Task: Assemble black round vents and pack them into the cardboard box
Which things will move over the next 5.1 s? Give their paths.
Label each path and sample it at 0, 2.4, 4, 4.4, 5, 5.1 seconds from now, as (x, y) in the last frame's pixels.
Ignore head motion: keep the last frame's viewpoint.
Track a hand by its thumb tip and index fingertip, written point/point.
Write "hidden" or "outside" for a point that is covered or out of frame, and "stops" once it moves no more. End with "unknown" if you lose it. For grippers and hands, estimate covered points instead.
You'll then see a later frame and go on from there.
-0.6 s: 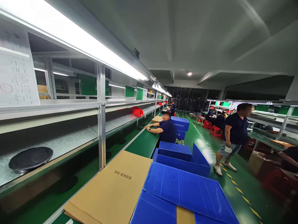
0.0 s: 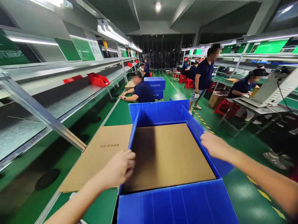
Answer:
blue corrugated plastic box: (170, 168) outside stops
brown cardboard sheet: (165, 156) (146, 181) hidden hidden hidden hidden
left hand: (134, 167)/(130, 172) outside/(78, 193) unknown

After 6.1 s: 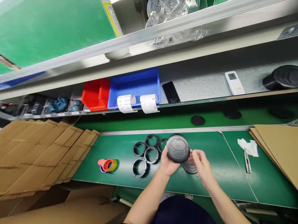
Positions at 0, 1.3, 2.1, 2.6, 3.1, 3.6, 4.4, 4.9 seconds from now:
black round louvered vent: (178, 149) (174, 157) (165, 151) (175, 155) (224, 150) (232, 154) stops
black round louvered vent: (198, 120) (198, 120) (198, 120) (198, 120) (198, 120) (183, 118) (173, 147) (177, 152)
left hand: (166, 147)/(181, 142) (158, 158)/(174, 147) (148, 149)/(164, 142) (172, 151)/(174, 147) (169, 151)/(170, 152) unknown
right hand: (192, 154)/(189, 153) (191, 151)/(179, 150) (180, 148)/(173, 144) (182, 151)/(181, 150) (229, 148)/(231, 149) (186, 115)/(189, 119) (178, 143)/(172, 141) (191, 143)/(180, 145)

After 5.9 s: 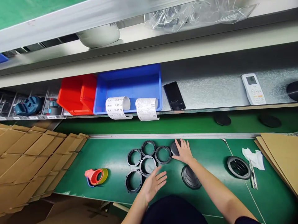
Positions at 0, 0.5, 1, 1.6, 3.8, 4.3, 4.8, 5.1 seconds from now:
black round louvered vent: (222, 119) (222, 119) (195, 124) (168, 170) (165, 154) stops
black round louvered vent: (270, 121) (270, 121) (270, 121) (270, 121) (270, 121) (234, 132) (174, 152) (166, 185)
right hand: (174, 155)/(176, 139) (205, 124)/(207, 124) (195, 123)/(200, 128) (176, 171)/(168, 165) (231, 118)/(229, 119) (248, 112)/(246, 113) (177, 164)/(174, 176) (171, 174)/(164, 170)

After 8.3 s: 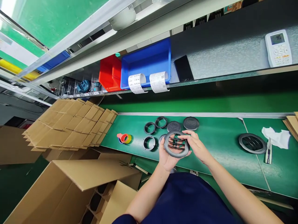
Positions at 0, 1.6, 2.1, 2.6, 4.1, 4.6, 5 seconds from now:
black round louvered vent: (177, 144) (158, 122) (146, 151) (122, 205) hidden hidden (105, 216)
black round louvered vent: (191, 123) (191, 123) (191, 123) (191, 123) (191, 123) (185, 131) (152, 156)
black round louvered vent: (174, 126) (174, 126) (174, 126) (174, 126) (174, 126) (173, 131) (140, 184)
black round louvered vent: (162, 140) (162, 140) (133, 185) outside hidden hidden outside
black plastic mounting ring: (191, 126) (191, 126) (191, 126) (191, 126) (191, 126) (185, 132) (151, 158)
black plastic mounting ring: (174, 128) (174, 128) (174, 128) (174, 128) (174, 128) (174, 132) (141, 184)
black plastic mounting ring: (162, 142) (162, 142) (134, 186) outside hidden hidden outside
black plastic mounting ring: (161, 123) (157, 122) (143, 155) (119, 214) hidden hidden (106, 216)
left hand: (165, 138)/(174, 137) (155, 142)/(156, 139) unknown
right hand: (188, 138)/(179, 138) (155, 123)/(155, 115) unknown

